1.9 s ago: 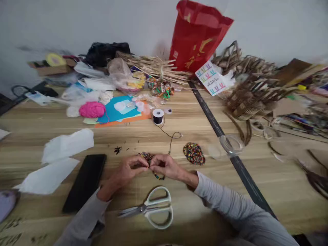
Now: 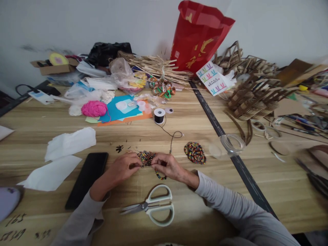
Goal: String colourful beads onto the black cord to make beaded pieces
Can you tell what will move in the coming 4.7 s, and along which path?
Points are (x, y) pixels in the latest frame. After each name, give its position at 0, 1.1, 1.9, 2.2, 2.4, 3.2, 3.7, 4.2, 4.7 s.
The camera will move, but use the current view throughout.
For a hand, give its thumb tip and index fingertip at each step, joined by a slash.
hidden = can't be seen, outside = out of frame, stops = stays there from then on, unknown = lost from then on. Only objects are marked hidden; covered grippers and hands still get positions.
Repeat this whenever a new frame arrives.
left hand: (139, 166)/(141, 168) (147, 165)/(148, 165) stops

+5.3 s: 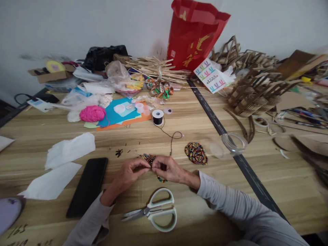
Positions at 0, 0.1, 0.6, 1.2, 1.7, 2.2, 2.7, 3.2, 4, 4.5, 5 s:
left hand: (148, 169)/(150, 169) (149, 170)/(150, 170) (148, 169)/(150, 169) (148, 169)/(150, 169) (149, 172)/(148, 171) (151, 169)/(149, 173) (151, 168)/(148, 172) (149, 168)/(148, 172) (144, 168)/(146, 169) (153, 179)/(149, 184) (156, 179)/(153, 185)
right hand: (152, 170)/(154, 172) (152, 171)/(154, 172) (153, 170)/(155, 171) (152, 170)/(154, 172) (151, 171)/(153, 171) (152, 173)/(152, 173) (150, 174)/(151, 174) (150, 173)/(152, 174) (149, 180)/(150, 182) (151, 178)/(150, 181) (152, 176)/(151, 180)

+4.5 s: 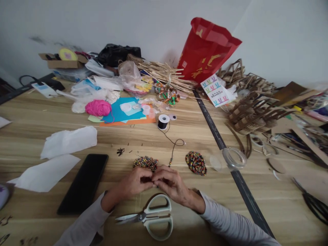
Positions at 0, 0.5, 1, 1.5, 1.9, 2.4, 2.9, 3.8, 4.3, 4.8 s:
left hand: (155, 184)/(150, 188) (157, 184)/(153, 189) (154, 180)/(152, 181) (153, 174)/(152, 177) (151, 171)/(150, 174) (146, 167)/(147, 169) (148, 171)/(150, 175) (148, 168)/(150, 171) (150, 170)/(151, 168) (150, 171)/(152, 170)
right hand: (155, 183)/(153, 186) (156, 181)/(154, 184) (155, 177)/(154, 180) (153, 179)/(153, 179) (154, 175)/(155, 176) (158, 171)/(158, 173) (157, 171)/(158, 173) (159, 169)/(160, 170) (158, 170)/(160, 171) (157, 172)/(159, 174)

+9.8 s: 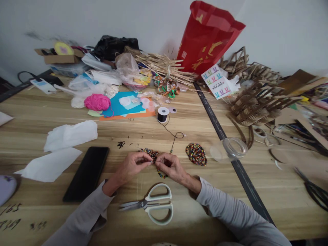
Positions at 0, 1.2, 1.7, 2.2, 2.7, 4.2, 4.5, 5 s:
left hand: (151, 163)/(152, 163) (151, 164)/(154, 165) (154, 167)/(154, 165) (153, 164)/(153, 167) (154, 164)/(154, 167) (147, 158)/(147, 161) stops

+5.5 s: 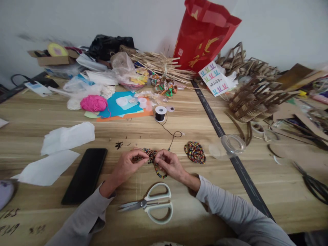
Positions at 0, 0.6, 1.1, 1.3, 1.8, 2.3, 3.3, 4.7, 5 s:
left hand: (147, 159)/(148, 159) (150, 161)/(151, 162) (150, 162)/(150, 163) (150, 162)/(151, 162) (150, 163)/(151, 163) (150, 162)/(150, 163) (150, 163)/(151, 164) (151, 165)/(151, 165) (152, 165)/(150, 166)
right hand: (155, 159)/(157, 161) (155, 161)/(157, 163) (154, 161)/(157, 163) (154, 162)/(156, 163) (155, 161)/(156, 163) (154, 162)/(156, 164) (154, 162)/(156, 164) (152, 166)/(155, 165) (152, 168)/(155, 166)

